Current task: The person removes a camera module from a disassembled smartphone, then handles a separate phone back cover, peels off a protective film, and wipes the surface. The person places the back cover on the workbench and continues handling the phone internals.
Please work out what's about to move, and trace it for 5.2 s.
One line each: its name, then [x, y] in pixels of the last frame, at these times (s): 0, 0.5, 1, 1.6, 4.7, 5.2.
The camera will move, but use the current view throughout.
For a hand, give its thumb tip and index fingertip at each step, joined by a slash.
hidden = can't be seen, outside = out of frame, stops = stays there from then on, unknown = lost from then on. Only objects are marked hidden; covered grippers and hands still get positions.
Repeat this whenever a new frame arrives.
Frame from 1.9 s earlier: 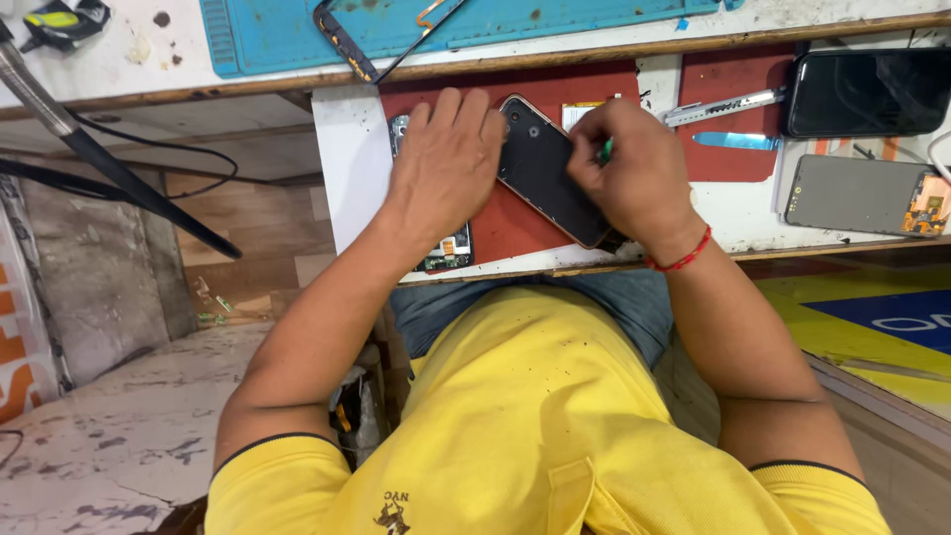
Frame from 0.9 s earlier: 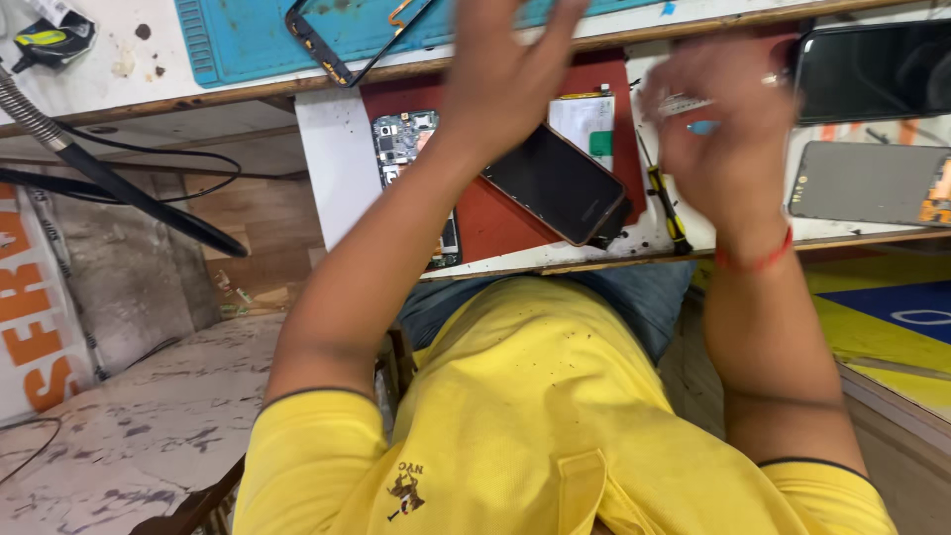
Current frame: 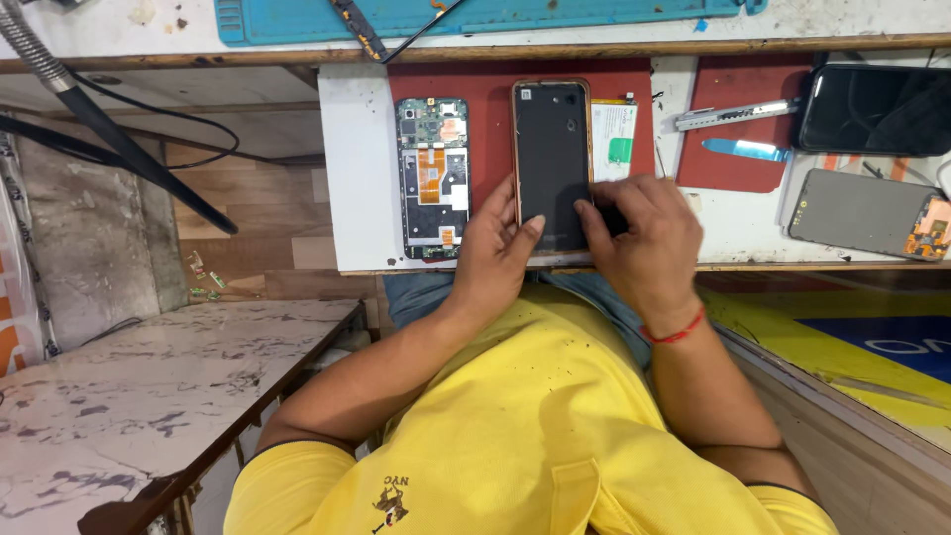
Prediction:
phone back cover, pink-gold outside and black inside: [553, 166] [564, 177] [572, 180] stops
left hand: [540, 221]/[529, 168] [535, 233]/[527, 175] [537, 222]/[540, 168] [517, 229]/[529, 180] stops
right hand: [585, 200]/[596, 186] [574, 153]/[583, 107] [564, 190]/[548, 156] [532, 201]/[548, 163] unknown

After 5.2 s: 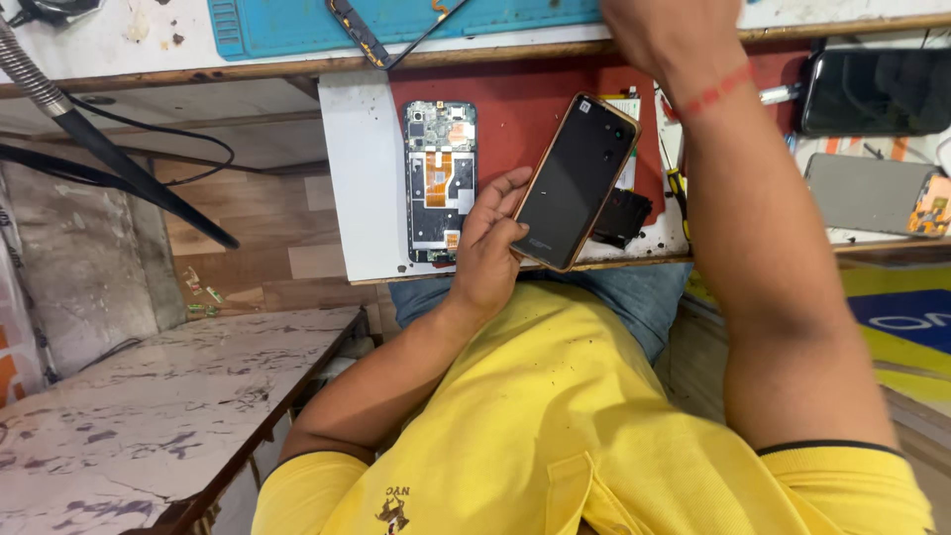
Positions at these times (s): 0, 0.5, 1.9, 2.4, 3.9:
phone back cover, pink-gold outside and black inside: [575, 181] [576, 177] [581, 200] [586, 197] [586, 194]
left hand: [520, 226]/[532, 172] [520, 219]/[530, 166] [521, 217]/[513, 205] [529, 218]/[513, 204] [531, 216]/[515, 197]

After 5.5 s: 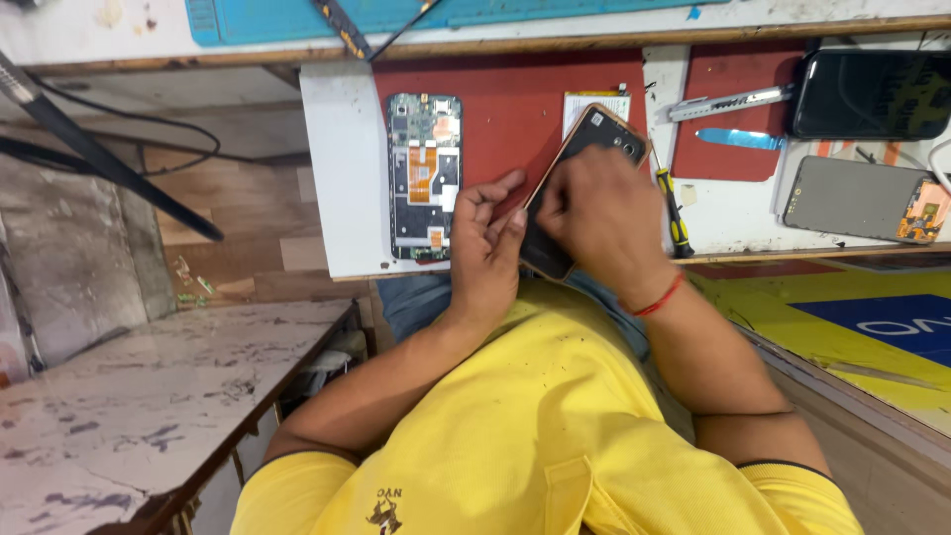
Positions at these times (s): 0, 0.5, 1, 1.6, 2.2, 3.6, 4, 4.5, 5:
phone back cover, pink-gold outside and black inside: [576, 192] [586, 184] [583, 173] [562, 166] [559, 168] [571, 155] [567, 154] [561, 156] [559, 157]
left hand: [520, 216]/[507, 193] [540, 202]/[551, 173] [579, 230]/[552, 151] [561, 218]/[543, 142] [563, 223]/[541, 138] [572, 223]/[542, 138] [564, 220]/[545, 157] [560, 221]/[539, 178] [558, 218]/[542, 174]

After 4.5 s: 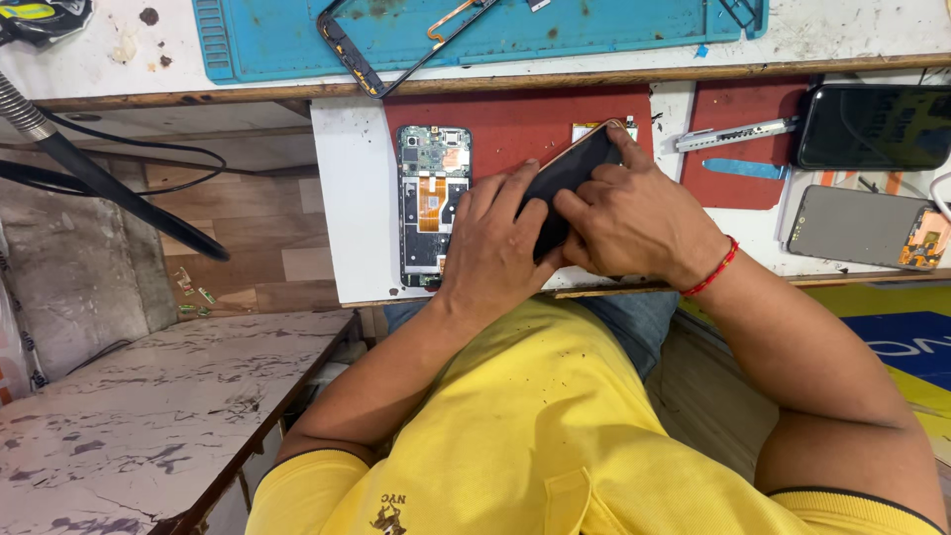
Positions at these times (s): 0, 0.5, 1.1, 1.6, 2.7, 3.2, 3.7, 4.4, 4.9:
right hand: [571, 232]/[589, 214] [565, 239]/[583, 225] [562, 225]/[583, 216] [548, 215]/[564, 193] [579, 187]/[572, 162] [610, 146]/[597, 114] [741, 13]/outside [601, 205]/[609, 190] [555, 240]/[577, 218]

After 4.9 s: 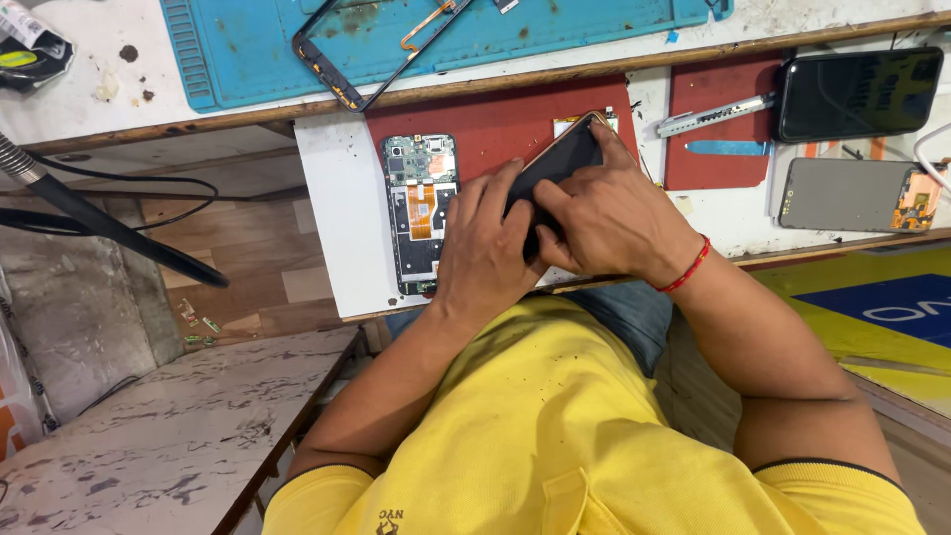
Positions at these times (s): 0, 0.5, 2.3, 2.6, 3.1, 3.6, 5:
right hand: [543, 232]/[562, 208] [540, 227]/[560, 206] [727, 17]/[724, 24] [575, 221]/[589, 229] [547, 220]/[574, 222] [540, 234]/[565, 232] [714, 4]/outside

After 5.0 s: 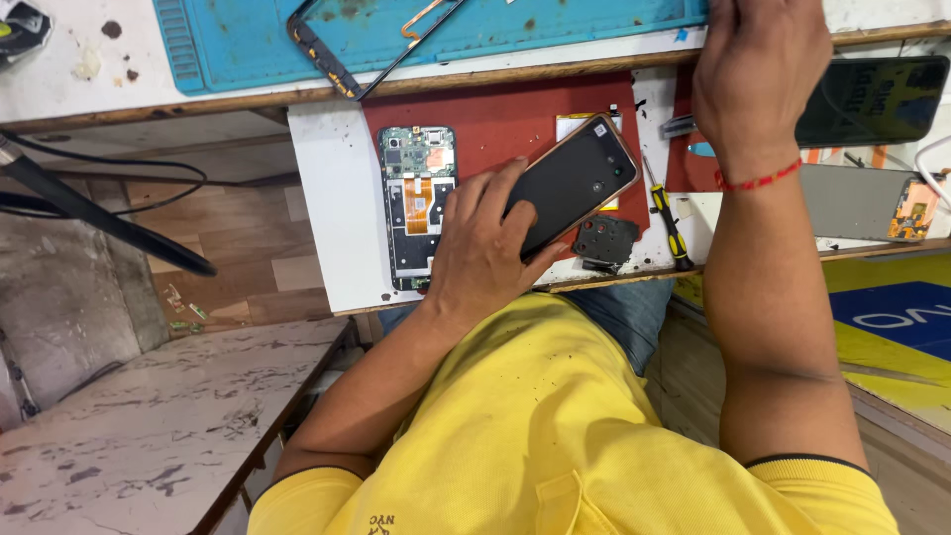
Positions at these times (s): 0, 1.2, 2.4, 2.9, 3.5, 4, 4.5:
phone back cover, pink-gold outside and black inside: [562, 189] [568, 191] [571, 168] [527, 151] [549, 180] [566, 174] [559, 177]
left hand: [563, 251]/[526, 226] [564, 256]/[526, 229] [519, 191]/[529, 178] [482, 165]/[553, 147] [523, 212]/[548, 150] [567, 207]/[526, 129] [529, 177]/[525, 151]
right hand: [728, 4]/outside [720, 5]/[728, 7] [608, 166]/[605, 114] [556, 213]/[565, 186] [531, 242]/[583, 142] [611, 162]/[607, 133] [607, 163]/[624, 128]

